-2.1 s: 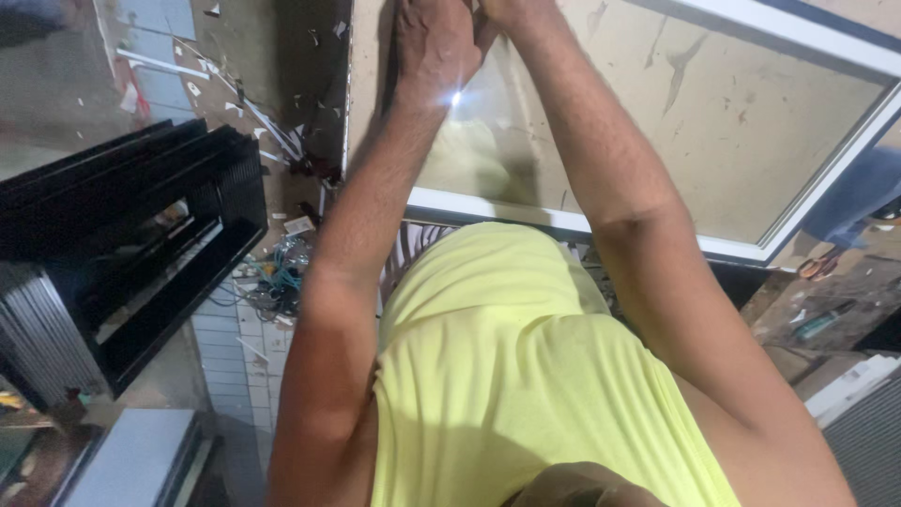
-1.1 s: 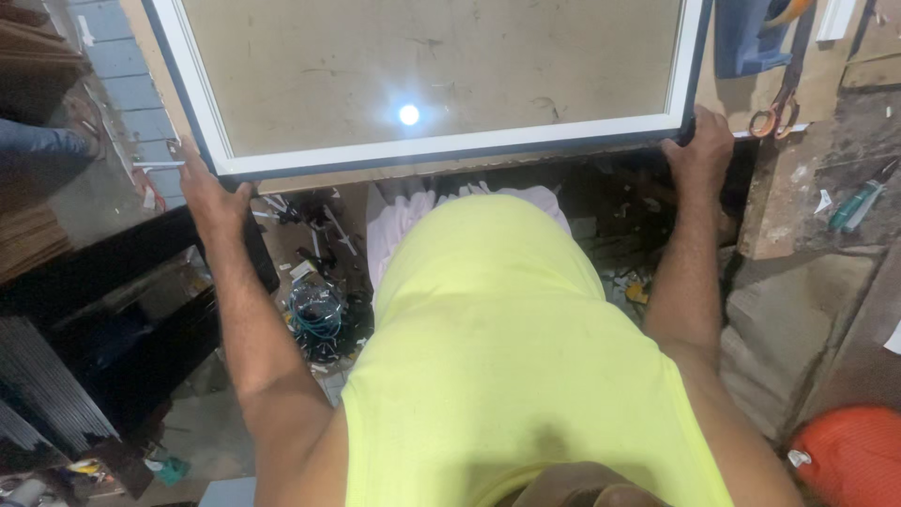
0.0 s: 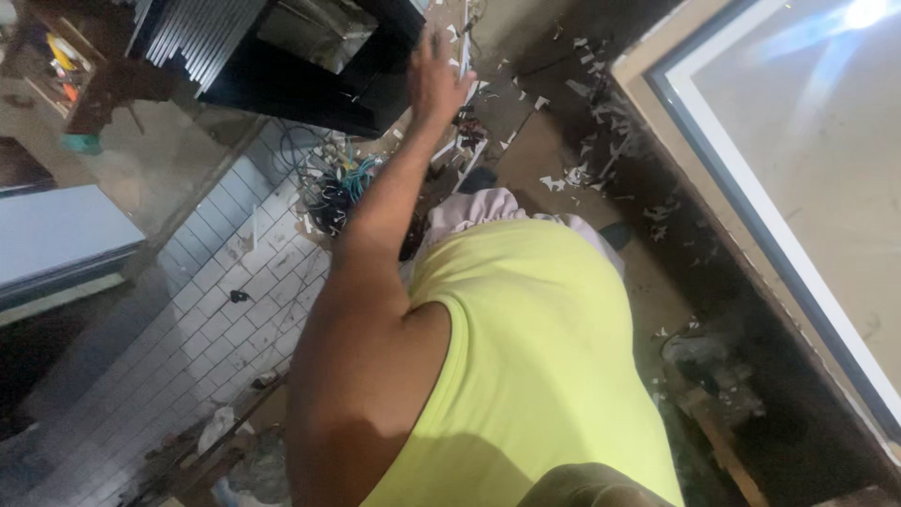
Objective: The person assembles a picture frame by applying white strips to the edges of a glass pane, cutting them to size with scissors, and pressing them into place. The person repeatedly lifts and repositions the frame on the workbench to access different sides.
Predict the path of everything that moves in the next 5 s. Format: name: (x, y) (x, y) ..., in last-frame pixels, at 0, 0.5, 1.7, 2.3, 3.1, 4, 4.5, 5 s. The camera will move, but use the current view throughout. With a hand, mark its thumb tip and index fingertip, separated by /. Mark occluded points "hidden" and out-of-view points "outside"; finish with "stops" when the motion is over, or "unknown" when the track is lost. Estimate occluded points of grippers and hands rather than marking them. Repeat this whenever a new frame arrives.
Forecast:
black rectangular frame: hidden (319, 47) (694, 252) (813, 206) (830, 180) (829, 145) (856, 85) (856, 85)
left hand: (472, 76)/(437, 26) (315, 69)/(257, 18) (542, 206)/(608, 132) (605, 95)/outside (625, 78)/(647, 22) (631, 63)/(636, 38) (638, 50)/(637, 33) (591, 263)/(598, 259)
right hand: (707, 319)/(743, 326) (583, 297)/(607, 299) (821, 319)/(809, 289) outside outside (856, 401)/(885, 424) (499, 345)/(495, 356) (449, 404)/(453, 410)

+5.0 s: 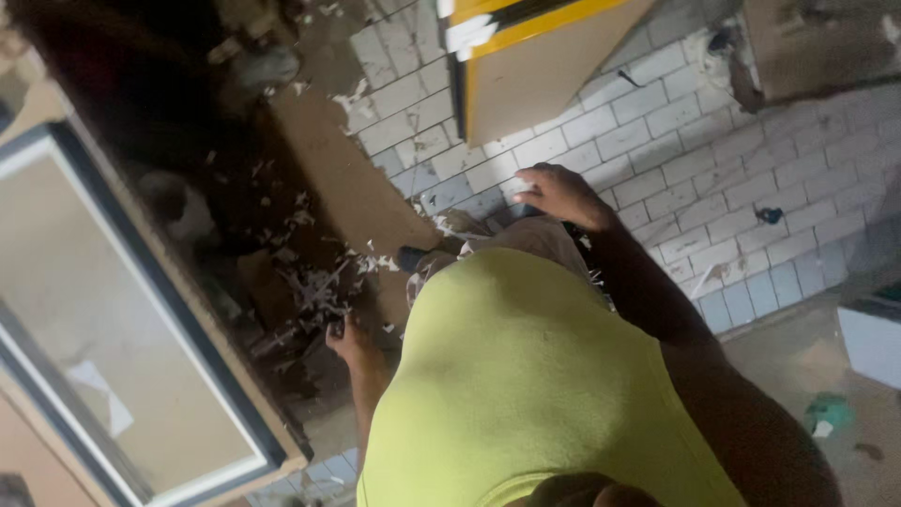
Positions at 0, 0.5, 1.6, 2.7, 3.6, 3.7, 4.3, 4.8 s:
left hand: (349, 305)/(343, 305) (776, 139)/(718, 165) outside outside outside outside outside outside
right hand: (515, 199)/(518, 175) (788, 157)/(773, 90) outside outside outside outside outside outside

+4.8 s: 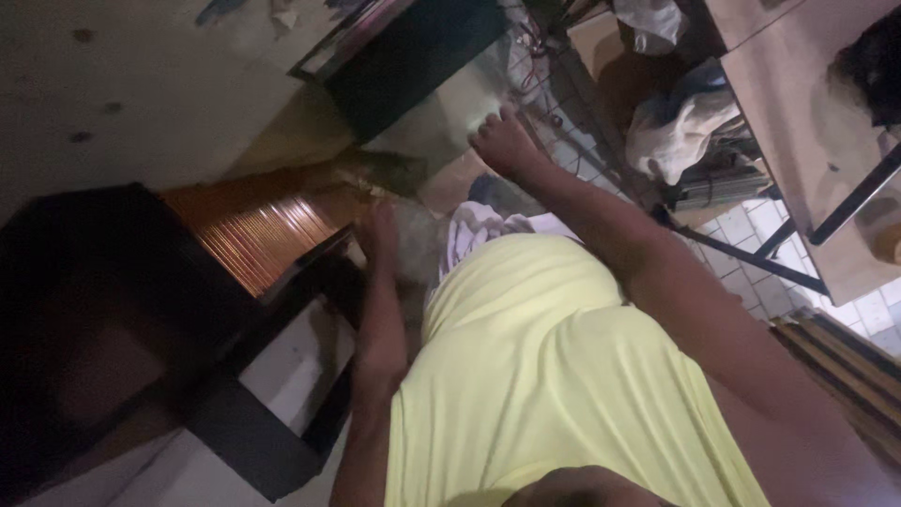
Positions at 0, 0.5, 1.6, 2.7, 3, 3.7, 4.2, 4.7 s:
clear glass pane: (429, 162) (437, 160) (433, 144) (647, 240) (803, 374) outside outside outside
left hand: (390, 197)/(388, 190) (395, 204)/(393, 199) (379, 150)/(371, 167) (541, 174)/(534, 165) (707, 273)/(712, 256) (865, 337)/(828, 316) outside outside
right hand: (483, 148)/(479, 141) (483, 143)/(490, 143) (480, 109)/(463, 83) (714, 320)/(724, 319) (887, 492)/(887, 505) outside outside outside

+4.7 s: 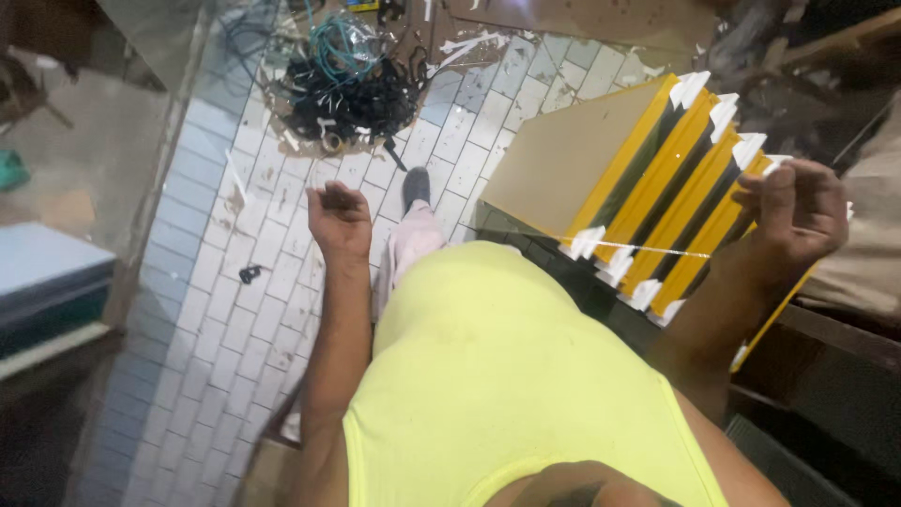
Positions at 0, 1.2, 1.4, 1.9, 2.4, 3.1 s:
clear glass pane: (549, 127) outside outside outside outside outside
left hand: (310, 191)/(320, 195) outside outside outside outside outside
right hand: (783, 170)/(787, 169) outside outside outside outside outside

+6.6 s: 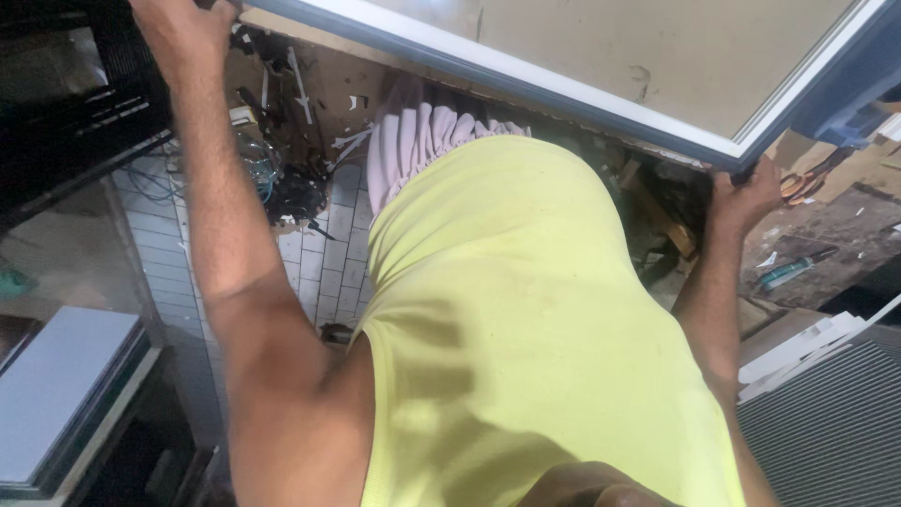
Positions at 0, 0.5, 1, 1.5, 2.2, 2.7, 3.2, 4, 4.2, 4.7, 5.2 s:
black rectangular frame: (619, 54) (621, 51) (566, 38) (567, 37) (557, 29) (558, 25) (678, 13) stops
clear glass pane: (619, 49) (625, 48) (577, 33) (574, 33) (560, 26) (562, 22) (678, 13) stops
left hand: (227, 1)/outside outside outside outside (237, 6)/outside outside (272, 29)/(254, 33) (503, 119)/(479, 112) (493, 118)/(466, 112) (484, 124)/(466, 111) (552, 140)/(547, 130)
right hand: (717, 174)/(741, 163) (745, 157)/(741, 154) (740, 154)/(738, 152) (736, 157)/(743, 150) (706, 164)/(740, 154) (706, 161)/(736, 154) (663, 179)/(680, 190) (551, 234)/(541, 233) (518, 233)/(513, 232) (518, 253)/(514, 249) (515, 296)/(512, 293)

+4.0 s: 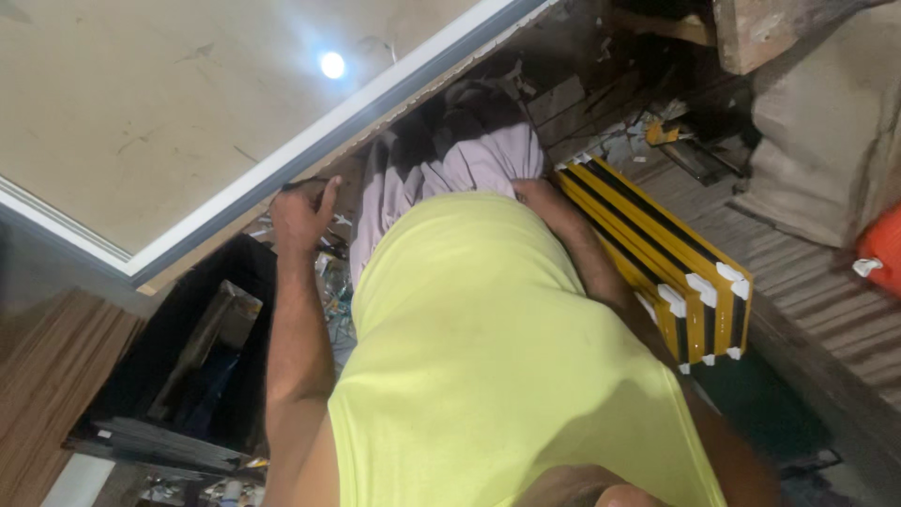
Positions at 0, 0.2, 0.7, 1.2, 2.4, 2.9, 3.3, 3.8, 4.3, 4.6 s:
long white strip: hidden hidden hidden hidden hidden hidden hidden outside (336, 40) (223, 148)
left hand: (339, 176)/(328, 185) (340, 178)/(326, 190) (355, 178)/(342, 180) (430, 120)/(429, 112) (333, 195)/(327, 190) (336, 199)/(325, 191) (358, 190)/(355, 184) (388, 158)/(379, 145) (210, 19)/outside (105, 212)/(101, 203)
right hand: (506, 188)/(506, 191) (492, 206)/(493, 205) (497, 227)/(497, 224) (517, 268)/(518, 265) (530, 181)/(534, 177) outside unknown

